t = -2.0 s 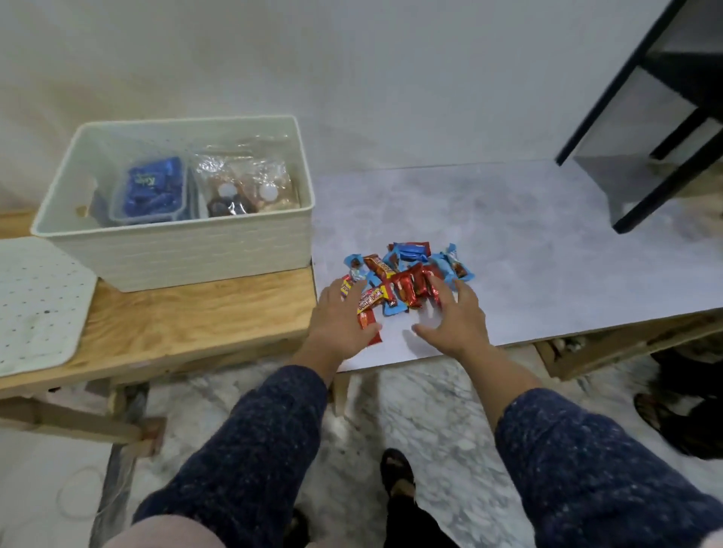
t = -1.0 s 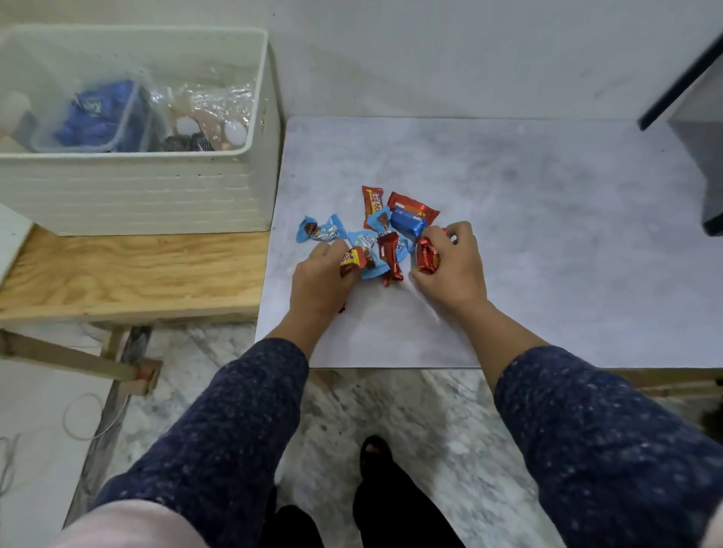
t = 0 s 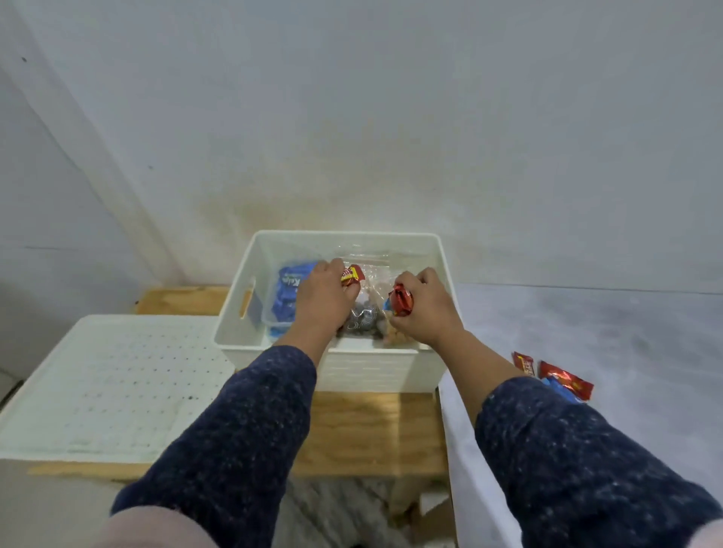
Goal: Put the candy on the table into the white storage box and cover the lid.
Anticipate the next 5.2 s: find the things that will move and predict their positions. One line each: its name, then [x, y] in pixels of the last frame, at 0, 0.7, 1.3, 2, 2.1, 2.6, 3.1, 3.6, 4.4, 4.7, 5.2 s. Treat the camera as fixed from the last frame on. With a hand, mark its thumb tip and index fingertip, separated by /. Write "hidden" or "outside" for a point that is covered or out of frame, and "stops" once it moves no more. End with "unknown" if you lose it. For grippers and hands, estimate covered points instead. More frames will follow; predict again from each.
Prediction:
bunch of red and blue candies: [400, 299] [405, 341] hidden hidden hidden hidden hidden hidden hidden hidden hidden
bunch of mostly light blue candies: [518, 422] [518, 422] [518, 422] [515, 423] [515, 424] [517, 423] [512, 414] [505, 411] [510, 340] [450, 265] [353, 342]
bunch of mostly red candies: [555, 381] [555, 381] [555, 381] [534, 395] [532, 394] [549, 393] [561, 403] [550, 387] [549, 322] [490, 258] [392, 339]
left hand: [353, 280]/[339, 273] [410, 274]/[391, 252] [542, 358]/[505, 329] [538, 440]/[513, 408] [536, 442]/[510, 416] [523, 440]/[514, 427] [530, 438]/[517, 427] [524, 429]/[507, 420] [522, 354]/[503, 337] [454, 283]/[444, 268] [361, 325]/[355, 291]
right hand: [391, 317]/[395, 287] [451, 297]/[472, 256] [572, 382]/[564, 329] [553, 447]/[517, 391] [545, 434]/[519, 391] [556, 407]/[547, 393] [556, 402]/[548, 376] [565, 393]/[560, 382] [556, 329]/[555, 315] [491, 266]/[492, 249] [374, 321]/[383, 288]

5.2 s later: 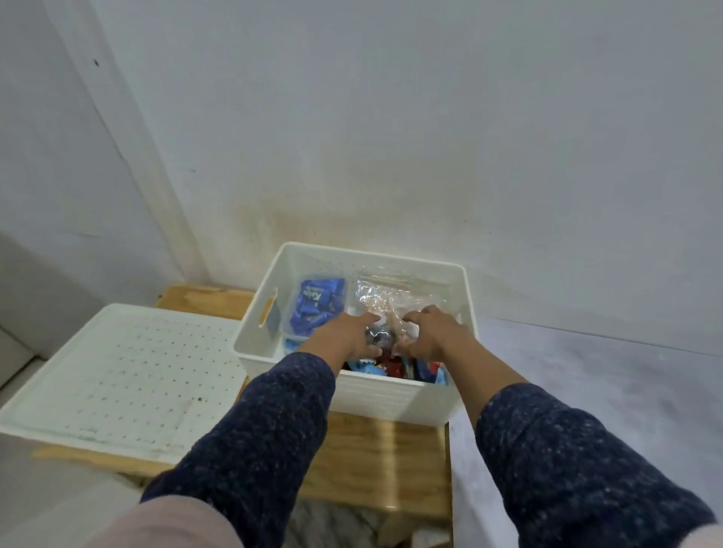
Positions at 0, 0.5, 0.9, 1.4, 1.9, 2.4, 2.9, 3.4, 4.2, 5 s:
white perforated lid: [127, 381] [127, 381] [127, 381] [127, 381] [145, 375] [136, 371] [125, 306] [273, 285] [373, 317] [363, 312]
left hand: [378, 349]/[375, 314] [304, 316]/[285, 291] [165, 412]/[138, 393] [132, 457]/[111, 439] [164, 435]/[120, 413] [136, 424]/[87, 410] [130, 371]/[64, 364] [320, 343]/[242, 336] [449, 360]/[370, 343] [423, 365]/[376, 343]
right hand: [392, 348]/[404, 314] [353, 327]/[370, 294] [237, 389]/[255, 341] [178, 452]/[198, 409] [174, 413]/[215, 384] [127, 420]/[172, 360] [121, 366]/[167, 296] [316, 336]/[337, 265] [454, 363]/[451, 308] [446, 351]/[442, 321]

